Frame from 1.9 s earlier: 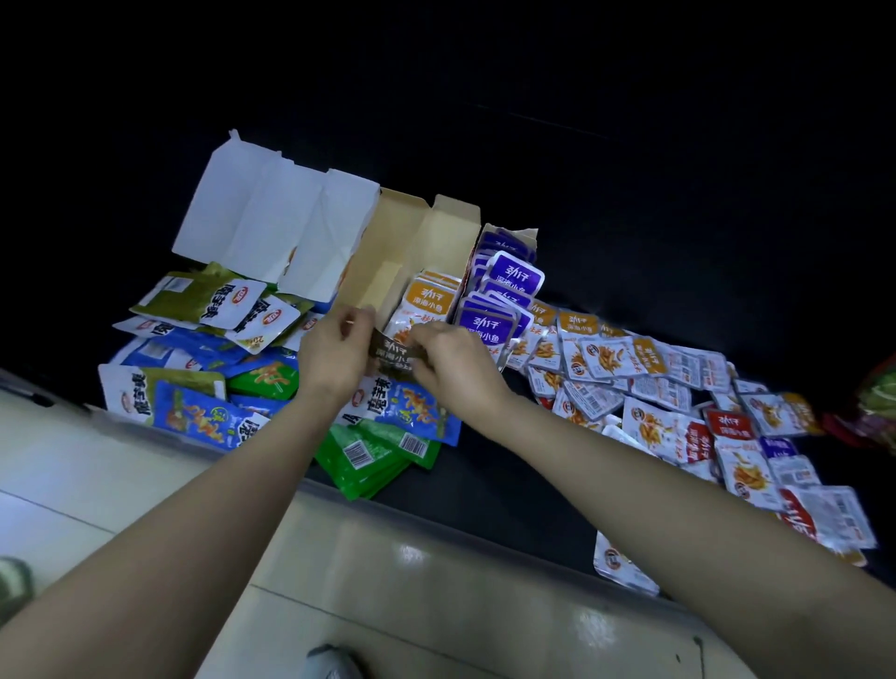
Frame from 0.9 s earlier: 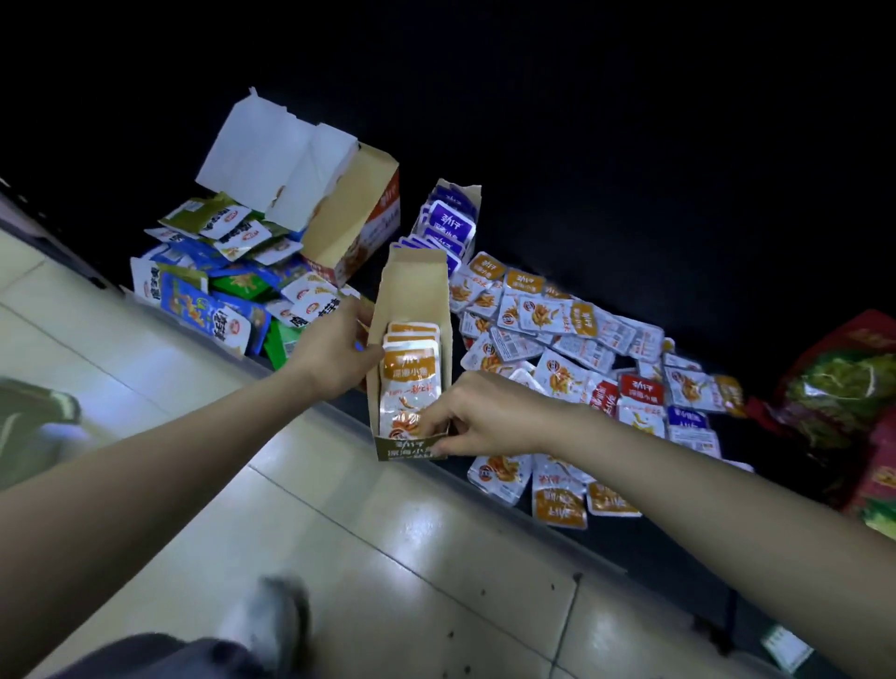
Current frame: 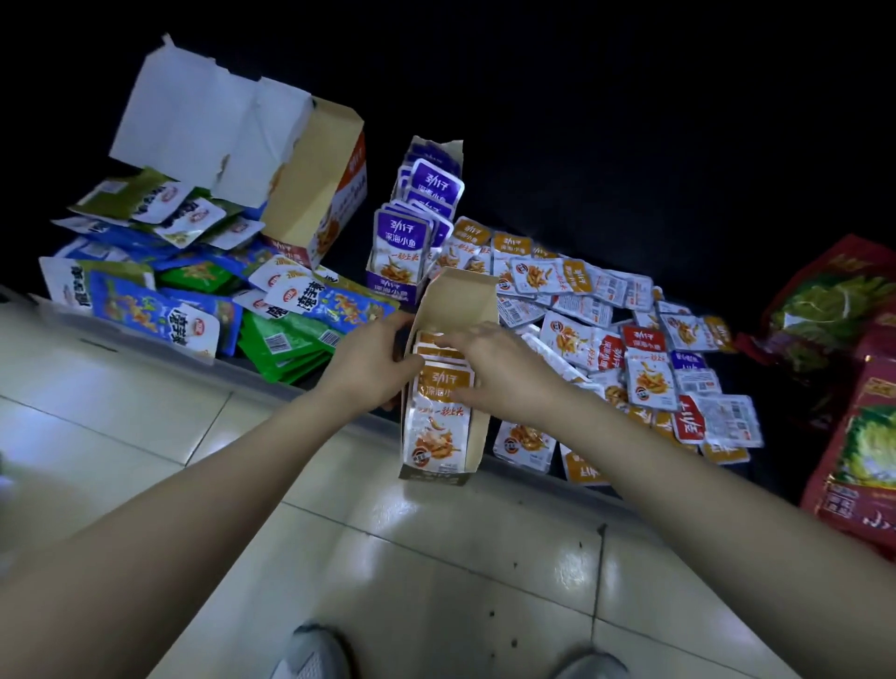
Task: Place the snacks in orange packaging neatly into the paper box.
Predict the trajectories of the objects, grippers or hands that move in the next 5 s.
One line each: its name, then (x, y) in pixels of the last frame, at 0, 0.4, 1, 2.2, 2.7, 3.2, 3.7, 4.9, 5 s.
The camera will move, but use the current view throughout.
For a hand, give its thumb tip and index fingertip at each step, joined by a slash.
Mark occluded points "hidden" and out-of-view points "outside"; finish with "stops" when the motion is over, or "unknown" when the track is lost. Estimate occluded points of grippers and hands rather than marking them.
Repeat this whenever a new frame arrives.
olive-fronted paper snack box: (448, 375) (452, 371) (452, 370) (438, 357) (454, 361) (465, 374) (467, 382) (481, 417) (481, 417)
stack of orange snack packets: (440, 414) (444, 408) (444, 406) (421, 396) (370, 354) (375, 354) (377, 350) (413, 325) (428, 316)
orange snack packet: hidden hidden hidden (431, 343) (443, 383) (467, 399) (471, 404) (492, 328) (504, 319)
left hand: (424, 349)/(422, 322) (418, 353)/(414, 320) (420, 353)/(409, 308) (427, 404)/(423, 375) (372, 345)/(381, 340) (383, 347)/(386, 329) (380, 341)/(387, 325) (413, 319)/(421, 305) (428, 309)/(434, 297)
right hand: (447, 389)/(434, 336) (445, 414)/(450, 362) (445, 395)/(446, 358) (456, 354)/(449, 308) (487, 354)/(456, 305) (456, 395)/(426, 334) (455, 409)/(432, 350) (494, 294)/(492, 290) (500, 271)/(507, 262)

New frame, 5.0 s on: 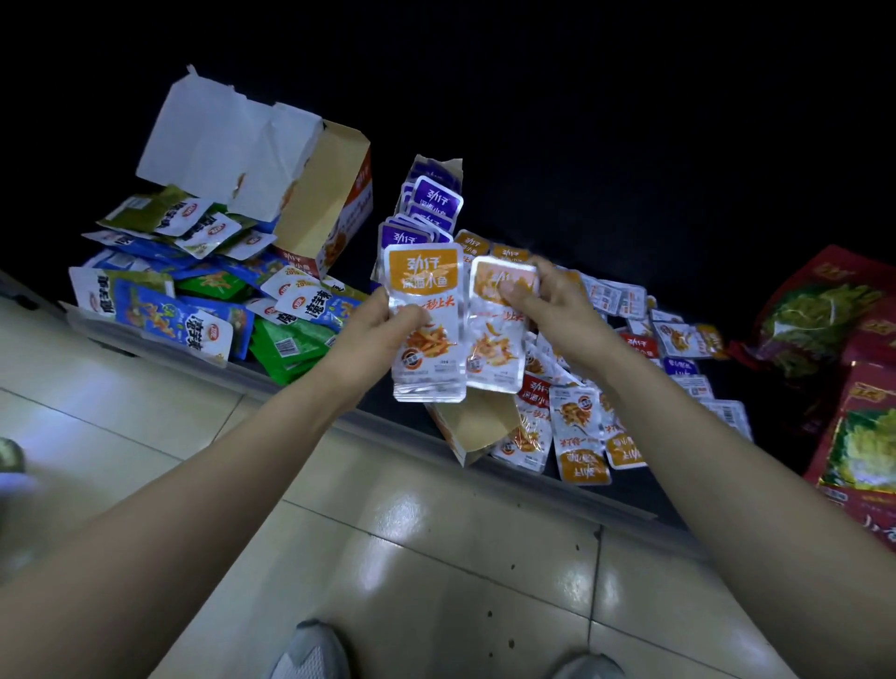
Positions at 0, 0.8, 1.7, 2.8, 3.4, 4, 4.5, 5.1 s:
olive-fronted paper snack box: (473, 414) (473, 414) (423, 395) (395, 373) (381, 342) (375, 342) (374, 343) (376, 362)
stack of orange snack packets: (426, 321) (440, 309) (456, 308) (395, 336) (388, 297) (388, 291) (385, 292) (394, 312)
orange snack packet: (497, 323) (476, 330) (477, 301) hidden hidden hidden hidden hidden
left hand: (426, 314)/(431, 302) (474, 333)/(452, 309) (408, 325)/(420, 276) (355, 311)/(369, 286) (355, 281)/(373, 257) (353, 281)/(368, 249) (349, 285)/(360, 254) (354, 304)/(373, 277)
right hand: (493, 279)/(500, 271) (480, 293)/(483, 269) (463, 298)/(497, 261) (411, 323)/(446, 298) (415, 288)/(408, 284) (401, 297)/(421, 265) (403, 291)/(421, 271) (411, 292)/(424, 264)

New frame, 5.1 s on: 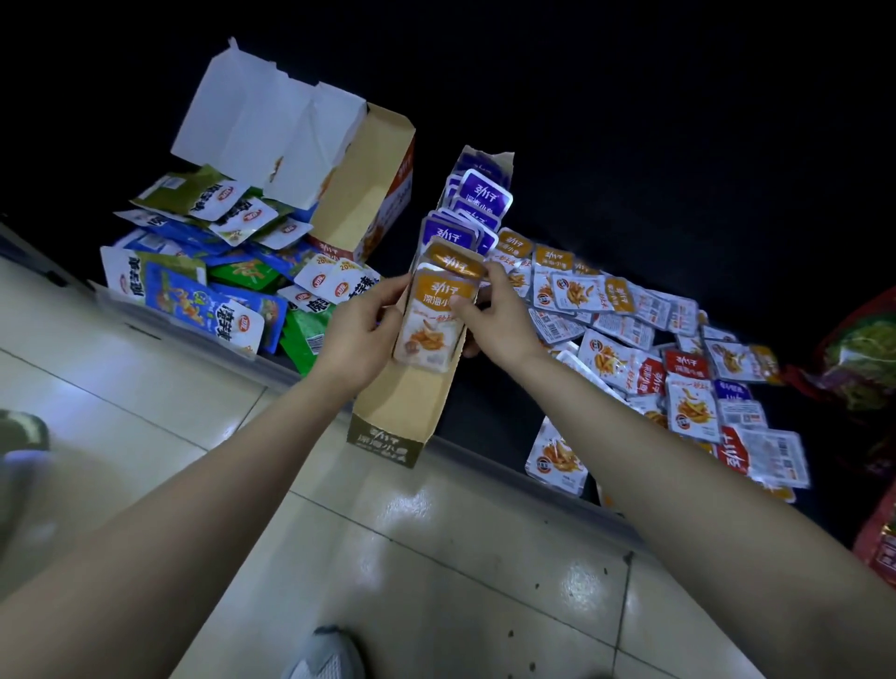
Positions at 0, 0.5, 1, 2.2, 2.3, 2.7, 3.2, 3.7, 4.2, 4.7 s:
olive-fronted paper snack box: (413, 367) (419, 375) (415, 387) (410, 372) stops
stack of orange snack packets: (434, 315) (436, 330) (425, 337) (430, 343) stops
orange snack packet: hidden hidden (624, 449) (624, 449) (627, 458) (652, 439) (663, 395) (587, 400) (602, 424) (606, 448)
orange snack packet: hidden hidden hidden hidden hidden (720, 488) (720, 488) (676, 453) (728, 451) (668, 426)
left hand: (394, 305)/(416, 277) (400, 306)/(418, 291) (395, 329)/(399, 298) (570, 428)/(557, 401) (568, 442)/(555, 404) (579, 420)/(566, 391) (627, 385)/(624, 384) (581, 387)/(561, 365) (579, 411)/(592, 376) (607, 423)/(598, 393)
right hand: (454, 295)/(469, 265) (459, 306)/(471, 278) (450, 320)/(463, 273) (615, 455)/(638, 407) (609, 478)/(645, 402) (652, 422)/(673, 398) (660, 424)/(676, 408) (653, 471)/(674, 411) (701, 423)/(703, 422) (668, 423)/(704, 381)

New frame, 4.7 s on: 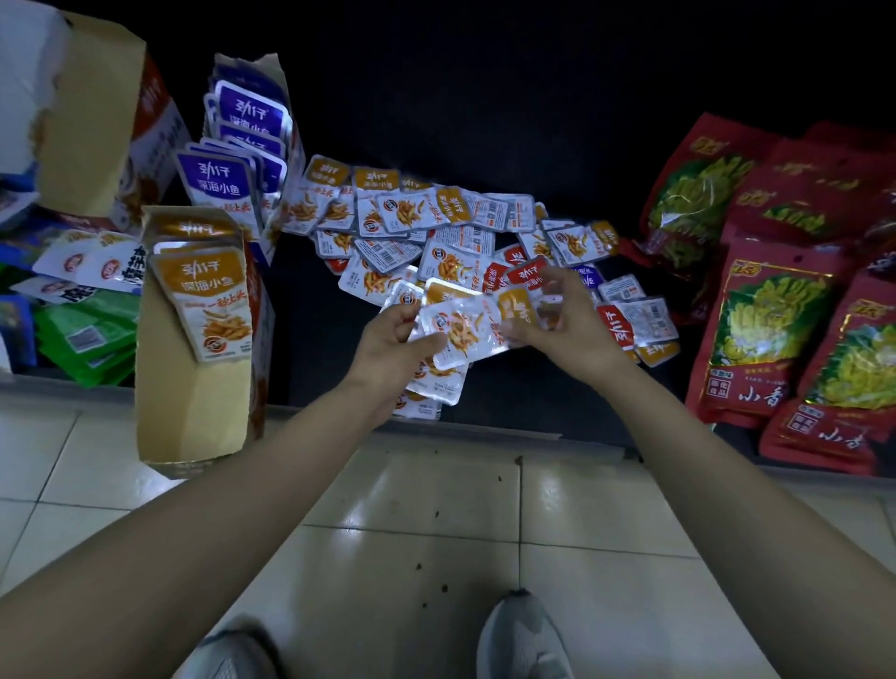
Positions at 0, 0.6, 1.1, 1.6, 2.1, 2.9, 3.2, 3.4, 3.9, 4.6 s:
orange snack packet: (441, 364) (450, 333) hidden hidden hidden hidden hidden hidden hidden hidden
orange snack packet: (476, 323) (477, 363) (459, 346) (469, 348) (459, 340) hidden hidden hidden hidden hidden
orange snack packet: (655, 350) (655, 350) (655, 350) (627, 320) (600, 292) (508, 357) (465, 331) (454, 336) (448, 338) (427, 334)
orange snack packet: hidden hidden hidden (561, 369) (561, 369) (561, 369) (561, 369) (561, 369) (550, 343) (525, 346)
red snack packet: (637, 323) (637, 323) (634, 313) (583, 323) hidden hidden (552, 334) (552, 334) (579, 320) (542, 314)
red snack packet: (532, 277) (539, 290) (486, 300) stops
left hand: (446, 339)/(434, 311) (463, 340)/(448, 284) (453, 343)/(461, 328) (461, 345)/(471, 331) (453, 338)/(462, 322) (486, 343)/(477, 342) (449, 321)/(466, 285) (436, 322)/(465, 310) (426, 322)/(453, 312) (406, 315)/(435, 303)
right hand: (503, 322)/(533, 272) (531, 314)/(537, 277) (533, 368)/(551, 308) (566, 369)/(592, 321) (624, 281)/(624, 278) (503, 298)/(498, 285) (517, 325)/(518, 297) (526, 390)/(531, 330) (540, 385)/(559, 320) (543, 329)/(527, 322)

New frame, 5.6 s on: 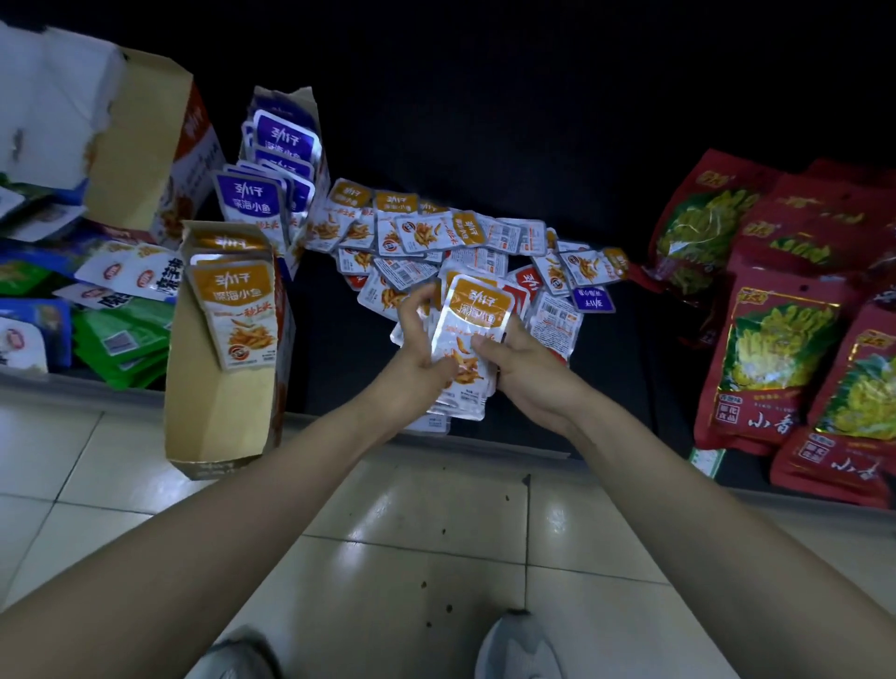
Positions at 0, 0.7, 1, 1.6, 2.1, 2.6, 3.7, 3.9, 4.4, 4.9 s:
orange snack packet: (469, 336) (194, 281) (203, 311) (221, 346) (232, 343) stops
orange snack packet: hidden hidden hidden hidden hidden (395, 310) (406, 319) (389, 314) (376, 307) (361, 310)
left hand: (450, 359)/(443, 294) (156, 289)/(210, 299) (184, 320)/(196, 294) (217, 334)/(148, 256) (180, 327)/(116, 259) (421, 375)/(420, 323) (402, 327)/(393, 324) (387, 321)/(369, 313) (374, 314)/(356, 277) (349, 317)/(340, 287)
right hand: (472, 336)/(464, 315) (228, 273)/(254, 233) (233, 304)/(257, 271) (251, 331)/(270, 248) (274, 318)/(306, 249) (480, 387)/(465, 341) (493, 313)/(483, 307) (443, 269)/(433, 230) (393, 249)/(382, 224) (385, 254)/(375, 239)

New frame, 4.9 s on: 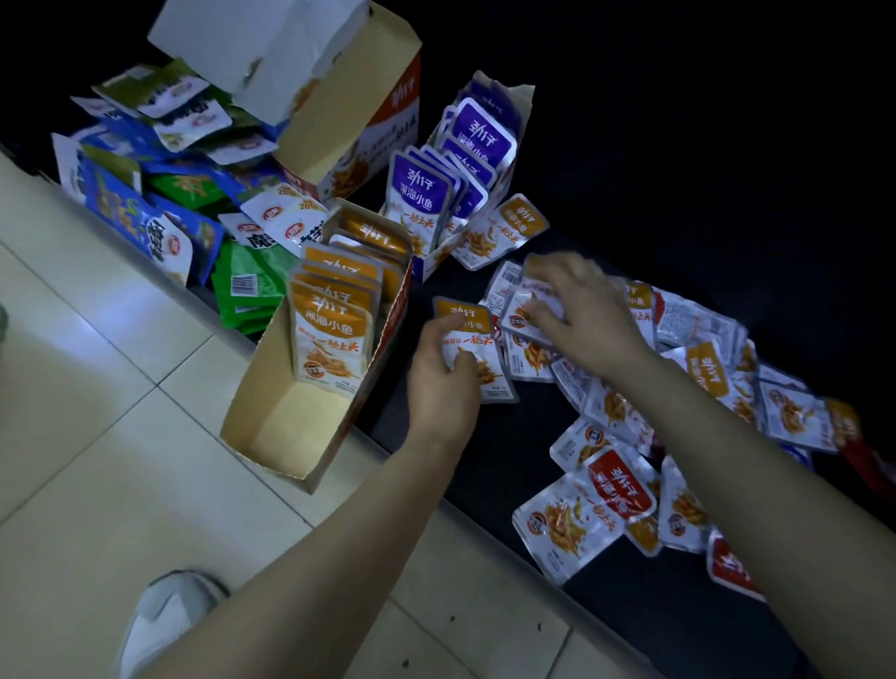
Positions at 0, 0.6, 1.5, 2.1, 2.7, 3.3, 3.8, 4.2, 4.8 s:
orange snack packet: (475, 349) (483, 357) (500, 395) (490, 387) hidden hidden hidden hidden hidden
orange snack packet: hidden (556, 317) (556, 317) (550, 386) (538, 402) (535, 434) hidden hidden hidden
orange snack packet: hidden hidden hidden (615, 536) (615, 536) (660, 473) (549, 431) (540, 420) (550, 421)
orange snack packet: hidden (719, 420) (719, 420) (719, 420) (719, 420) (719, 420) (719, 420) (682, 410) (764, 485)
left hand: (458, 352)/(464, 315) (468, 363)/(476, 325) (486, 400)/(504, 365) (475, 390)/(491, 359) (543, 404)/(527, 369) (523, 434)/(556, 413) (541, 434)/(531, 367) (535, 420)/(514, 336) (545, 425)/(527, 337)
right hand: (529, 297)/(526, 272) (561, 375)/(542, 343) (555, 458)/(600, 363) (554, 424)/(588, 373) (590, 450)/(594, 445) (683, 479)/(684, 491) (676, 412)/(722, 376) (635, 406)/(695, 360) (695, 413)/(697, 393)

